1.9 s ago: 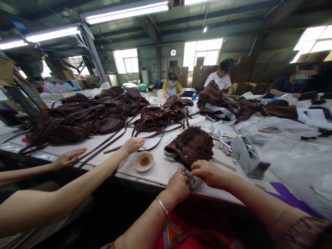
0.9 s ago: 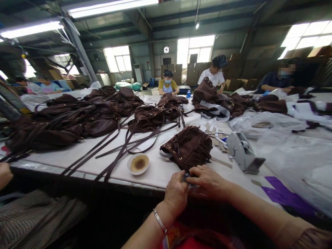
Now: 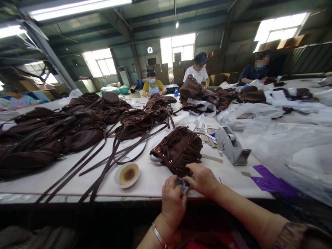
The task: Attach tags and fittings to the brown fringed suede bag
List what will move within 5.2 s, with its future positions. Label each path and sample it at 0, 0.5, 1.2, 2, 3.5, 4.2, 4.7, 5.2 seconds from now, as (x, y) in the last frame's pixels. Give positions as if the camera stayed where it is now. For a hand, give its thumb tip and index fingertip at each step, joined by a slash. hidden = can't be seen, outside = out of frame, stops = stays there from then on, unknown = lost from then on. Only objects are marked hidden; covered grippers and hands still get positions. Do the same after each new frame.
right hand: (186, 176)/(186, 169) (185, 173)/(185, 169) (182, 194)/(183, 190) (185, 176)/(182, 177) (215, 163)/(212, 166) (214, 162)/(211, 165) (213, 162)/(211, 166) (213, 163)/(210, 162)

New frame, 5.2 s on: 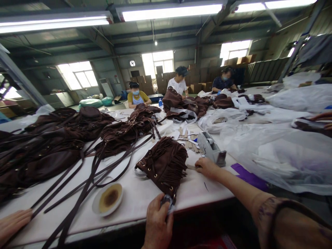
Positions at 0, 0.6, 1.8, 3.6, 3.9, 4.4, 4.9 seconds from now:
long cardboard strip: (192, 167) (192, 167) (189, 167) (200, 169) (200, 169) (199, 166) (205, 173)
right hand: (198, 169)/(195, 169) (199, 168)/(196, 169) (191, 166)/(192, 167) (207, 171)/(212, 173) (212, 172)/(212, 176) (213, 165)/(209, 168) (195, 181)/(190, 178)

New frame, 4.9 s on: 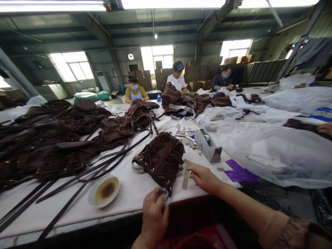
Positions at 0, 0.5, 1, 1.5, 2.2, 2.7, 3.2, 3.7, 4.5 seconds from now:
coiled strap in white wrapping: (165, 196) (164, 196) (165, 196) (165, 190) (165, 188) (162, 190) (161, 191) (159, 198) (161, 196)
short cardboard strip: (186, 178) (183, 180) (184, 195) (175, 197) (172, 197) (167, 197) (166, 199) hidden hidden
left hand: (162, 204)/(166, 196) (163, 204)/(166, 196) (165, 202)/(168, 197) (167, 183)/(164, 188) (170, 186)/(165, 186) (167, 189)/(165, 193) (164, 191)/(162, 198) (163, 199)/(165, 199) (164, 198)/(166, 201)
right hand: (191, 176)/(186, 173) (190, 176)/(186, 175) (190, 197)/(192, 203) (179, 201)/(180, 206) (171, 194)/(173, 201) (167, 201)/(171, 206) (173, 217)/(166, 204) (164, 193)/(163, 200) (164, 192)/(163, 195)

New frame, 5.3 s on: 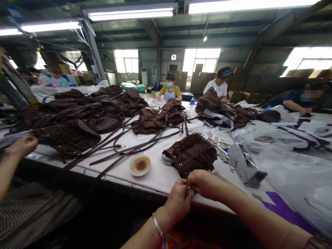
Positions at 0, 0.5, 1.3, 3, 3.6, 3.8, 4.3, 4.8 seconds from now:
right hand: (192, 187)/(192, 189) (193, 194)/(193, 191) (198, 197)/(190, 189) (261, 177)/(260, 181) (240, 188)/(236, 189) (203, 196)/(206, 204) (192, 193)/(199, 203) (190, 192)/(198, 201)

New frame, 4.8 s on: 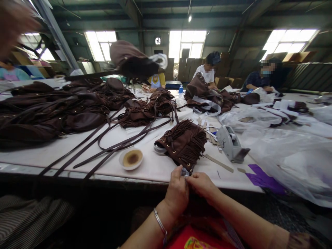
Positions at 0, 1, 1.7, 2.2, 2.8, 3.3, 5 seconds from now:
brown fringed suede bag: (183, 144) (184, 141) (183, 143) (182, 139) (179, 134) (182, 135) (183, 137)
coiled strap in white wrapping: (185, 173) (185, 173) (185, 175) hidden hidden (210, 158) (210, 158)
left hand: (185, 183)/(189, 179) (188, 172)/(189, 175) (187, 175)/(190, 179) (173, 162)/(173, 156) (174, 168)/(176, 166) (168, 146)/(172, 143) (182, 148)/(190, 156)
right hand: (183, 177)/(191, 184) (188, 174)/(188, 177) (190, 175)/(191, 180) unknown

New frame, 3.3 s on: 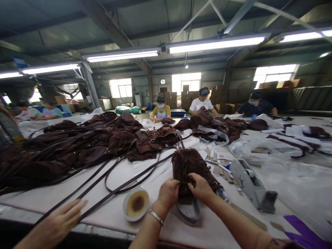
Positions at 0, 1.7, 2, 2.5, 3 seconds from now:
brown fringed suede bag: (192, 173) (193, 176) (195, 180) (199, 182) (203, 183)
left hand: (179, 187)/(182, 183) (194, 191)/(205, 204) (204, 202)/(209, 205) unknown
right hand: (190, 185)/(187, 179) (201, 200)/(197, 198) (217, 222)/(212, 214) (205, 208)/(207, 217) (208, 217)/(209, 224)

